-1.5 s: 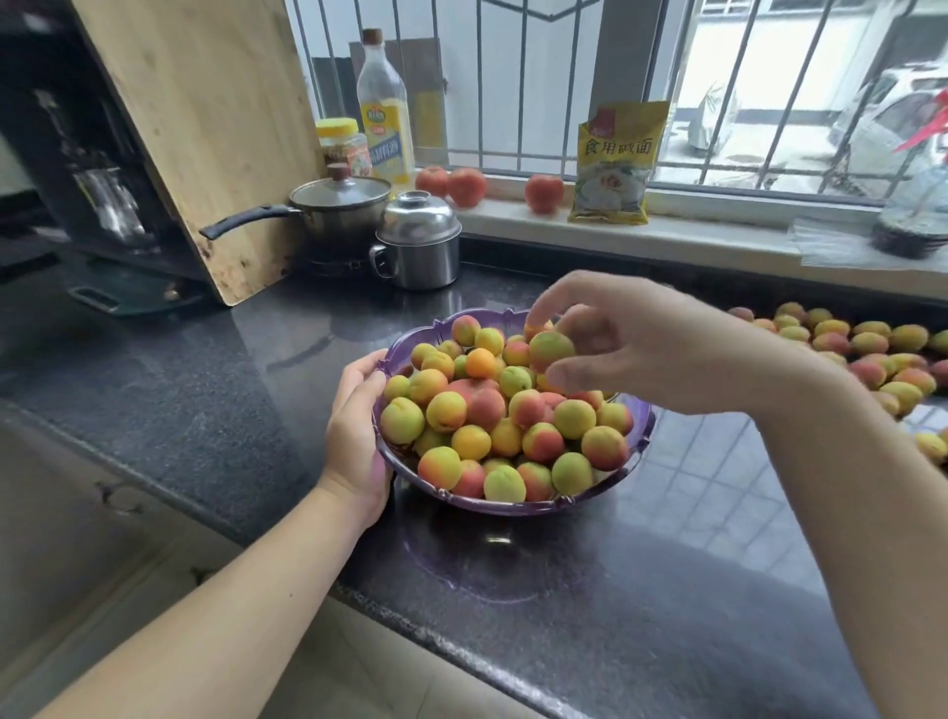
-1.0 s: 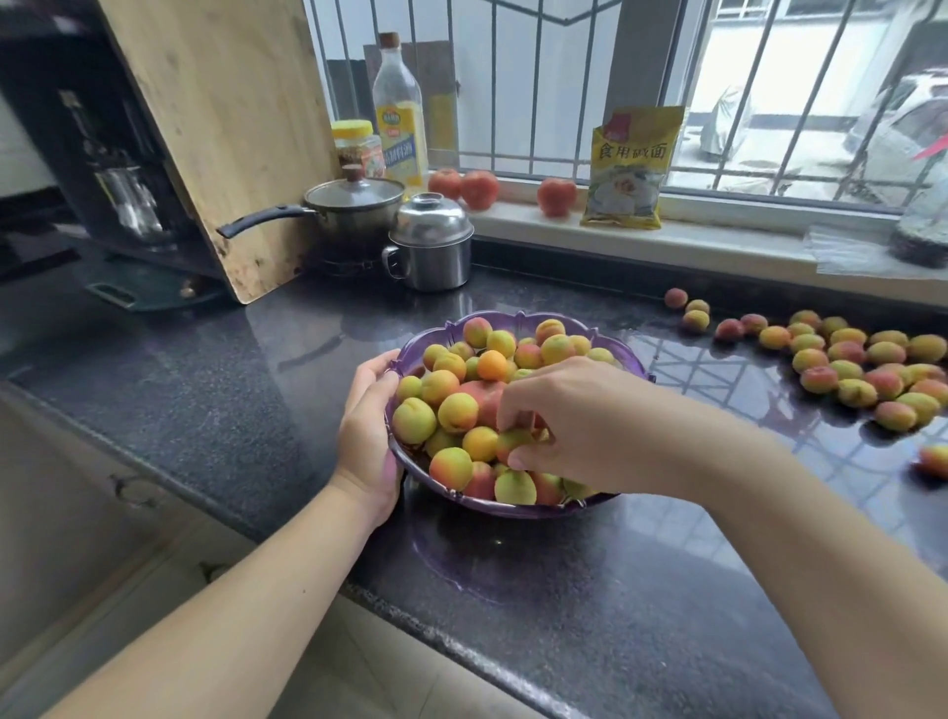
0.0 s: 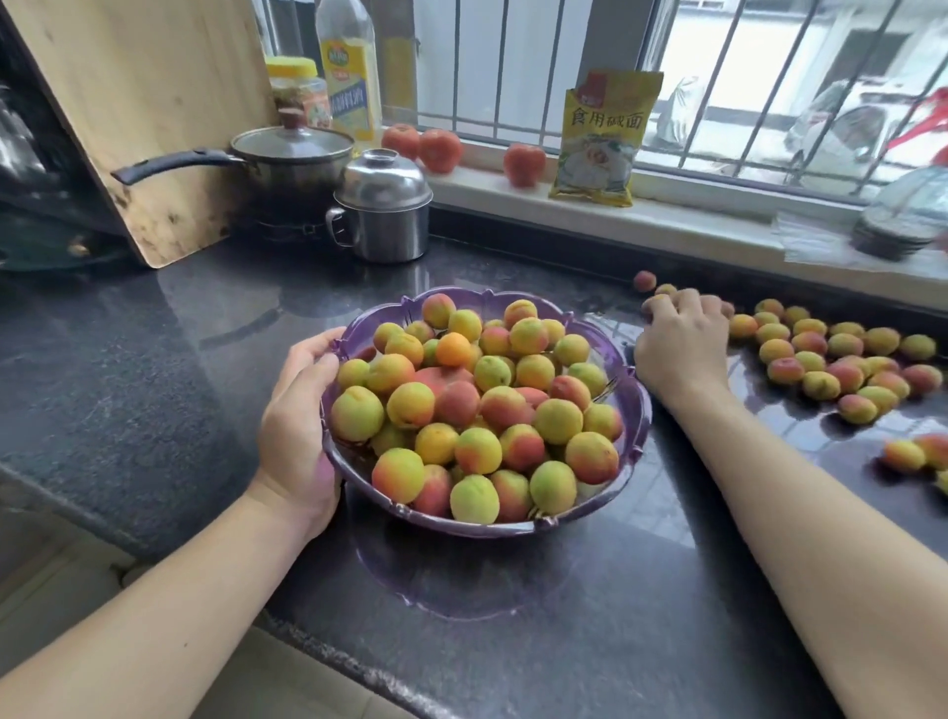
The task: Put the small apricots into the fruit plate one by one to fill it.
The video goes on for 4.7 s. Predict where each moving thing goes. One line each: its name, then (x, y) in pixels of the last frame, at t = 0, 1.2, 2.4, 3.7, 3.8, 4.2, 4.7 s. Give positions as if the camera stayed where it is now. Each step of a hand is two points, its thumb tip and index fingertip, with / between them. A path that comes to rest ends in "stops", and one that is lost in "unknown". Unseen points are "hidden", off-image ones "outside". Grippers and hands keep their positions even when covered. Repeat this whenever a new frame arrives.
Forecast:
yellow-green apricot: (652, 307) (657, 277) (569, 349) stops
red and yellow apricot: (667, 292) (667, 292) (667, 292) (645, 319) (642, 326) (614, 274) (531, 364)
right hand: (658, 333)/(656, 316) (642, 284)/(644, 258) (551, 341)/(565, 329) (646, 312)/(645, 312) (651, 316)/(636, 317) (645, 278)/(601, 253) (527, 369)/(522, 345)

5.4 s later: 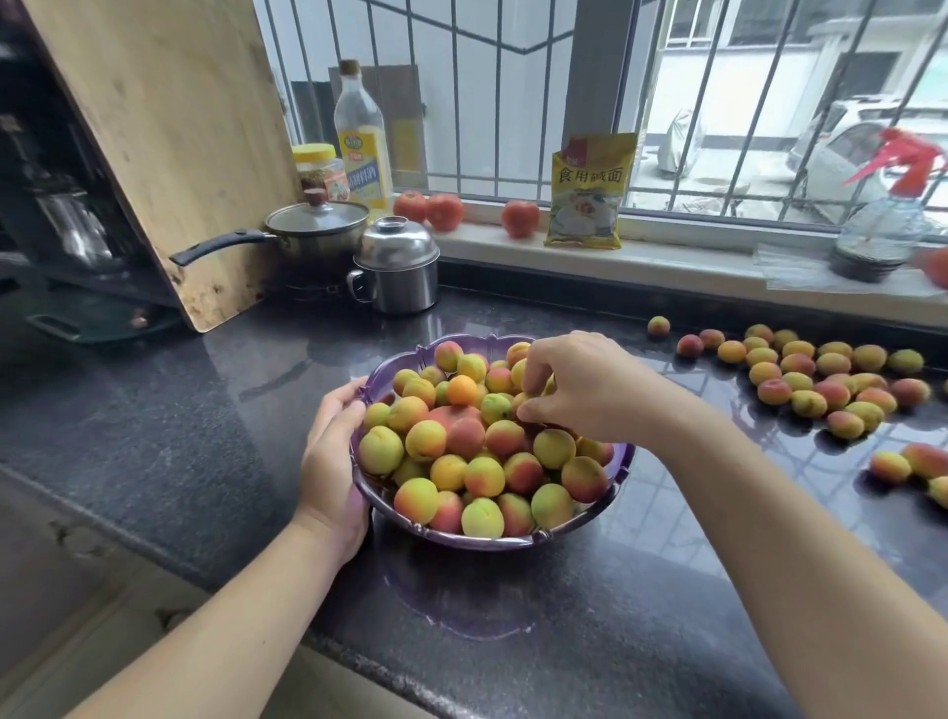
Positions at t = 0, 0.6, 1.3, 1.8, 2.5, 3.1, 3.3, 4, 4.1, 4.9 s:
red-orange apricot: (689, 345) (689, 345) (672, 344) (575, 295) (439, 405) stops
yellow and pink apricot: (658, 326) (658, 326) (658, 326) (658, 326) (658, 326) (658, 326) (658, 326) (658, 326) (658, 326) (635, 342)
right hand: (513, 399)/(525, 393) (701, 362)/(699, 346) (670, 341)/(670, 328) (568, 297)/(561, 275) (449, 384)/(443, 389) (427, 400)/(422, 375) (428, 396)/(432, 377) (668, 360)/(661, 344) (662, 350)/(656, 332) (626, 343)/(629, 330)

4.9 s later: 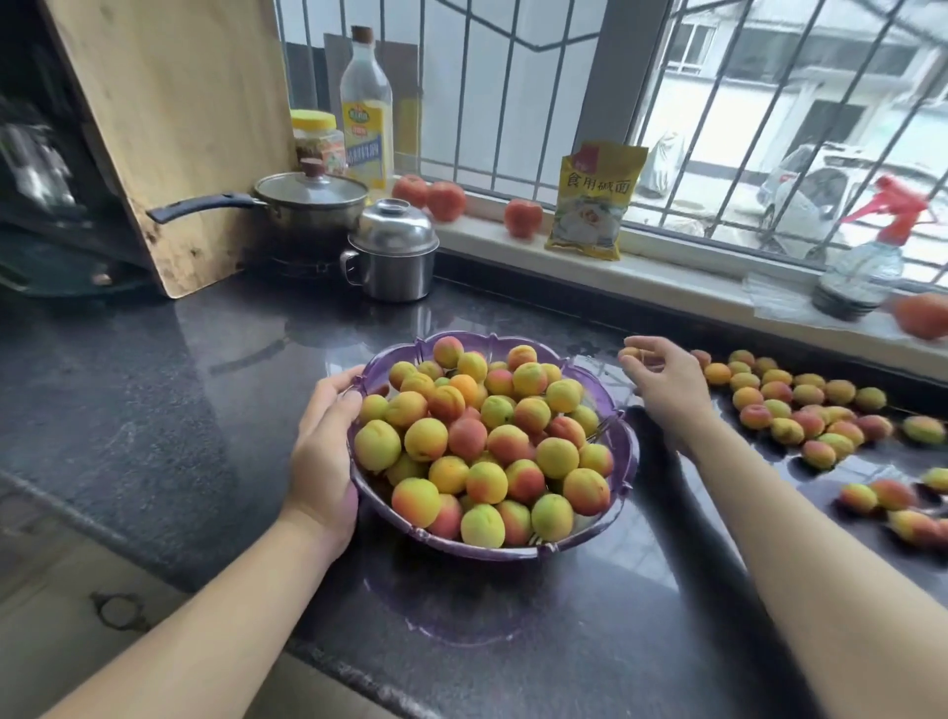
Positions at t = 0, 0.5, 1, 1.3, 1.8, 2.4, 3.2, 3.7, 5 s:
yellow and pink apricot: (631, 356) (514, 385) (485, 401) (648, 454) stops
yellow-orange apricot: (858, 498) (858, 498) (858, 498) (858, 498) (858, 498) (855, 495) (876, 456) (661, 423) (697, 433)
left hand: (352, 396)/(374, 374) (356, 389)/(373, 369) (357, 392)/(373, 369) (359, 391)/(374, 372) (449, 411)/(471, 386) (519, 427)/(528, 400) (517, 425)/(537, 407) (531, 428)/(539, 405) (518, 426)/(536, 404)
right hand: (624, 356)/(627, 343) (481, 401)/(472, 380) (491, 390)/(469, 379) (529, 367)/(509, 344) (891, 549)/(856, 519) (855, 494)/(871, 501) (871, 459)/(879, 426) (669, 425)/(654, 397) (924, 516)/(918, 529)

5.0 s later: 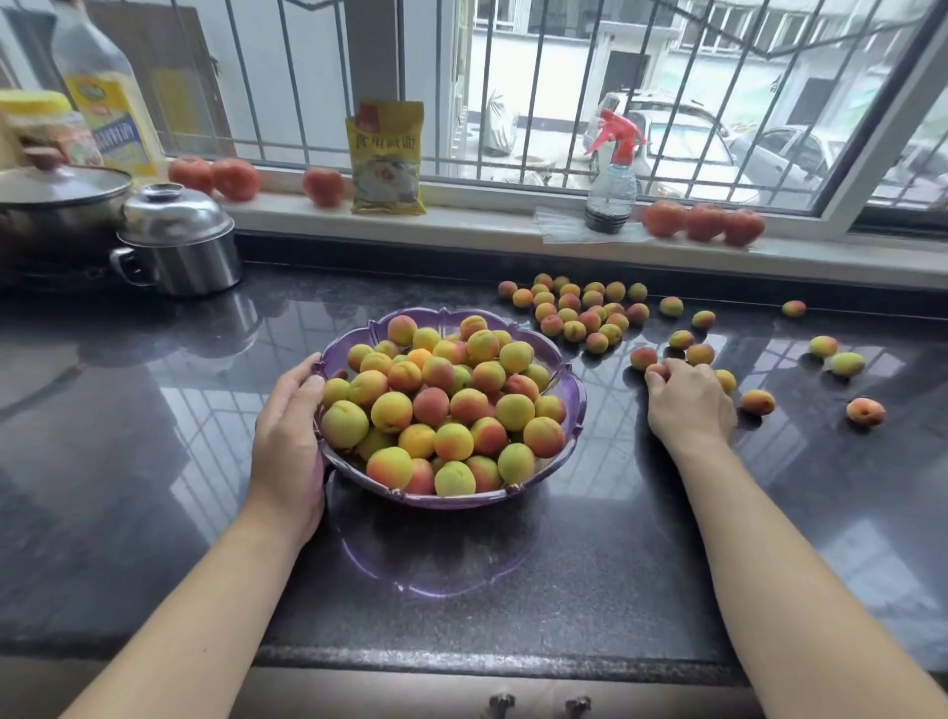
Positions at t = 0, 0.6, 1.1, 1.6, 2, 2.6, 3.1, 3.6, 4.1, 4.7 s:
red and yellow apricot: (658, 372) (651, 357) (452, 306) (399, 341) stops
reddish apricot: (643, 357) (643, 357) (643, 357) (643, 357) (641, 357) (638, 356) (622, 349) (558, 298) (442, 317) (443, 319)
right hand: (658, 367)/(660, 378) (623, 352)/(636, 325) (451, 310)/(441, 281) (389, 335)/(389, 332) (551, 295)/(539, 295) (644, 362)/(638, 345) (614, 348)/(620, 339) (554, 307)/(545, 278) (449, 326)/(428, 314) (604, 342)/(583, 328)

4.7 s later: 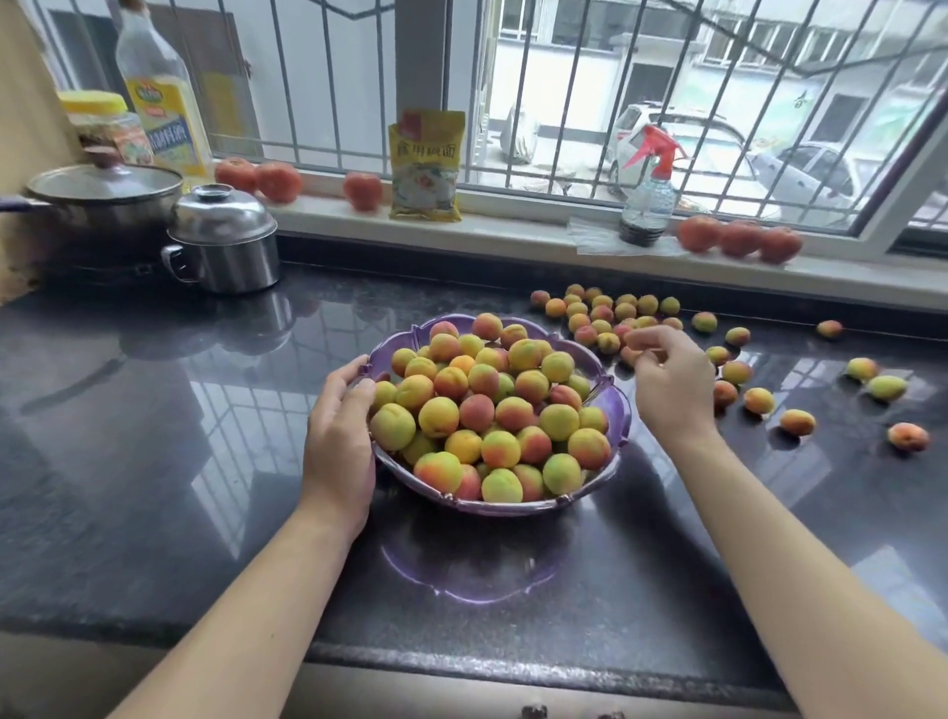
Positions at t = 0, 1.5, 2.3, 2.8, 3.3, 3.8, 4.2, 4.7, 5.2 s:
yellow apricot with red side: (723, 393) (668, 370) (393, 348) (438, 351) stops
small yellow-red apricot: (632, 356) (632, 356) (632, 356) (632, 356) (631, 355) (630, 354) (636, 358) (579, 329) (516, 359)
right hand: (647, 356)/(625, 341) (666, 364)/(660, 345) (392, 354)/(370, 335) (429, 342)/(414, 339) (561, 288)/(548, 283) (617, 357)/(634, 346) (628, 358)/(640, 356) (571, 328)/(576, 306) (511, 342)/(508, 340)

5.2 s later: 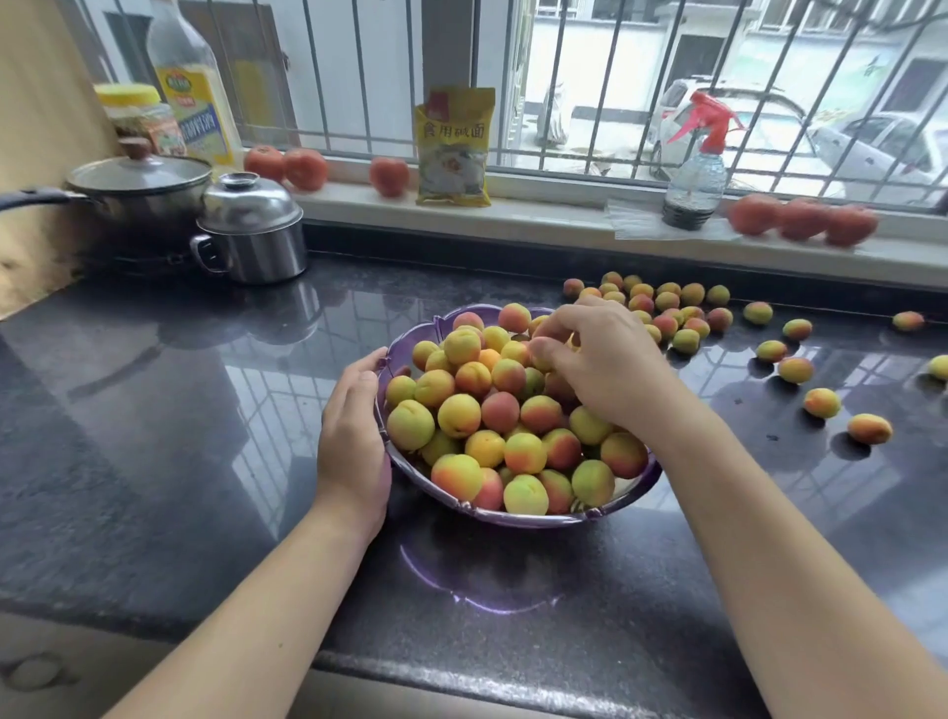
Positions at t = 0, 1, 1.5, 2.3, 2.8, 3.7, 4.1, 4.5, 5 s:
yellow-orange apricot: (648, 336) (648, 336) (645, 335) (595, 310) (550, 314) (543, 328) stops
oval orange apricot: (870, 428) (870, 428) (870, 428) (870, 428) (870, 428) (870, 428) (870, 428) (822, 402) (751, 362)
right hand: (538, 334)/(535, 332) (702, 364)/(692, 349) (641, 334)/(653, 332) (607, 301)/(579, 287) (557, 305)/(542, 284) (630, 267)/(616, 265) (760, 373)/(751, 355) (838, 432)/(866, 420) (722, 363)/(726, 336)

